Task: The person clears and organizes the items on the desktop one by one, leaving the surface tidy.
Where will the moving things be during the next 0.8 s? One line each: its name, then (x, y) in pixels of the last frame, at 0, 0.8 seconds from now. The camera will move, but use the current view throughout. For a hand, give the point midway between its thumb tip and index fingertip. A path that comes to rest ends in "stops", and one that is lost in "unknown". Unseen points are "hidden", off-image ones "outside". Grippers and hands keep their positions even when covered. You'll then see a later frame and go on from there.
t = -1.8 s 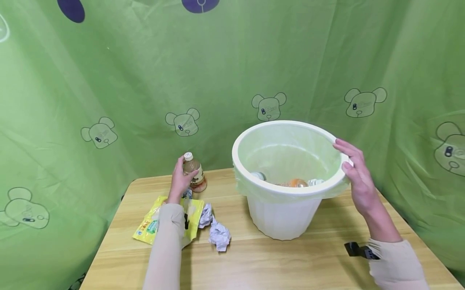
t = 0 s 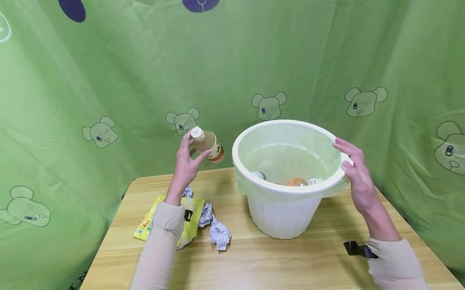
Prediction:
plastic tea bottle with white cap: (208, 145) (219, 125)
left hand: (215, 139) (223, 125)

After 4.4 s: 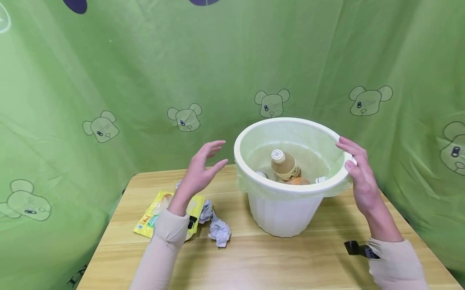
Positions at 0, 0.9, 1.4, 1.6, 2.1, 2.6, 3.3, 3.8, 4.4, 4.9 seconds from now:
crumpled white paper ball: (219, 232) (219, 232) (219, 232) (222, 233) (223, 233) (223, 231) (221, 220) (217, 203) (215, 185) (215, 166)
left hand: (238, 151) (241, 211) (241, 230) (239, 231) (239, 232) (240, 229) (237, 217) (233, 201) (231, 183) (230, 165)

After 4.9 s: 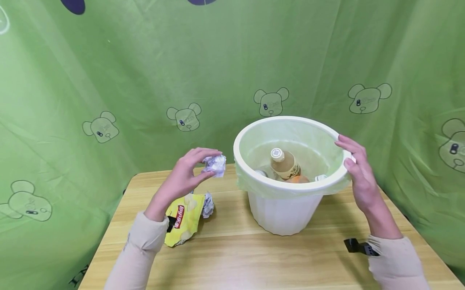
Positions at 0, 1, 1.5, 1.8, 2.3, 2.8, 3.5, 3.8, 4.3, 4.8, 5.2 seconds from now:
crumpled white paper ball: (215, 165) (231, 138) (249, 134) (254, 135) (259, 140) (263, 155) stops
left hand: (229, 164) (245, 138) (262, 133) (267, 135) (270, 140) (271, 141) (253, 135) (239, 147) (228, 181) (224, 199) (224, 200)

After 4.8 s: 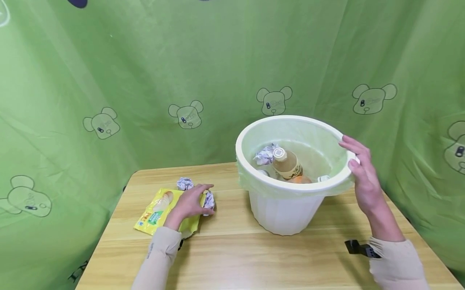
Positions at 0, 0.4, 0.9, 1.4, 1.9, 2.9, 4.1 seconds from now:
crumpled white paper ball: (209, 201) (210, 200) (211, 196) (213, 190) (212, 183) (214, 168) (224, 132)
yellow chip bag: (168, 212) (168, 212) (168, 212) (173, 210) (174, 216) (175, 220) (175, 220)
left hand: (225, 198) (224, 199) (226, 196) (226, 188) (225, 181) (224, 167) (233, 133)

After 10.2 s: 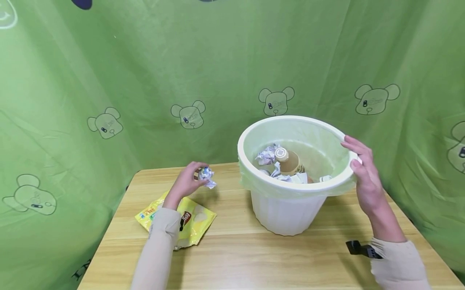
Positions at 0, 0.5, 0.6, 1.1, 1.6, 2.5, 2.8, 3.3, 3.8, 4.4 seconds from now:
crumpled paper ball with blue print: (206, 176) (209, 155) (210, 152) (214, 143) (220, 132) (258, 116) (270, 116) (280, 120) (298, 145) (298, 145)
left hand: (220, 173) (221, 153) (222, 150) (227, 141) (232, 130) (270, 115) (282, 116) (295, 120) (301, 125) (294, 125)

